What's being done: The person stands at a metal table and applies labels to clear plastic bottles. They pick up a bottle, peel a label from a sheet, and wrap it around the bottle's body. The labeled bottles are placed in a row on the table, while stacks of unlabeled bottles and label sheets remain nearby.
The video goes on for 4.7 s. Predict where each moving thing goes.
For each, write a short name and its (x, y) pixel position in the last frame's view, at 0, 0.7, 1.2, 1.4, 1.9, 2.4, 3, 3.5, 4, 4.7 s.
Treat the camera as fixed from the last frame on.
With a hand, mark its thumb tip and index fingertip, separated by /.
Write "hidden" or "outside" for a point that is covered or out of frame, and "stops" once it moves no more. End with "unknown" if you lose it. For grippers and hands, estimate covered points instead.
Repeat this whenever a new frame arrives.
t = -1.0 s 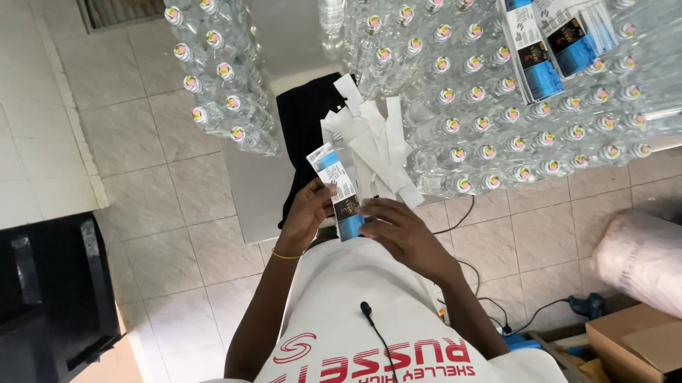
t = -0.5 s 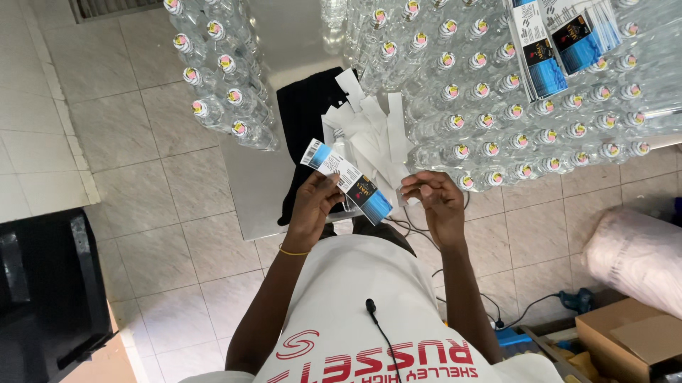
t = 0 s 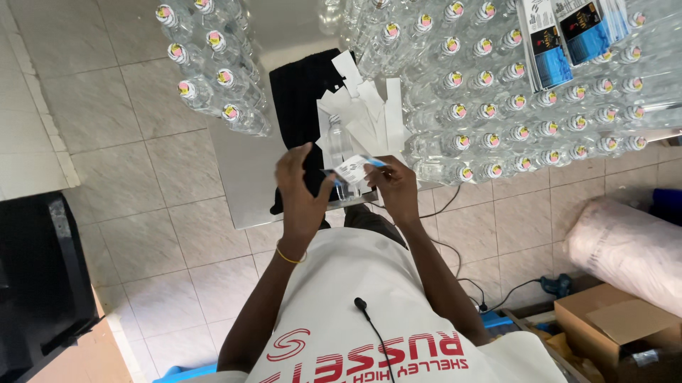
blue, black and white label: (350, 171) (347, 184) (346, 184) (345, 184) (345, 183) (340, 183) (368, 186) (352, 198) (348, 185) (349, 199)
clear plastic bottle: (342, 152) (342, 152) (342, 152) (342, 152) (342, 152) (341, 153) (332, 160) (328, 192) (379, 164) (378, 225)
left hand: (334, 180)/(319, 154) (342, 182)/(334, 183) (340, 184)/(332, 182) (340, 184)/(332, 182) (339, 181)/(334, 187) (337, 184)/(314, 179) (313, 181)/(285, 127) (335, 157)/(306, 137) (359, 203)/(321, 156) (351, 213)/(341, 194)
right hand: (367, 170)/(366, 164) (363, 178)/(364, 187) (362, 183)/(364, 193) (361, 183)/(365, 192) (361, 182)/(363, 189) (351, 180)/(361, 176) (366, 206)/(387, 160) (343, 205)/(366, 167) (348, 197)/(362, 151) (347, 222)/(364, 156)

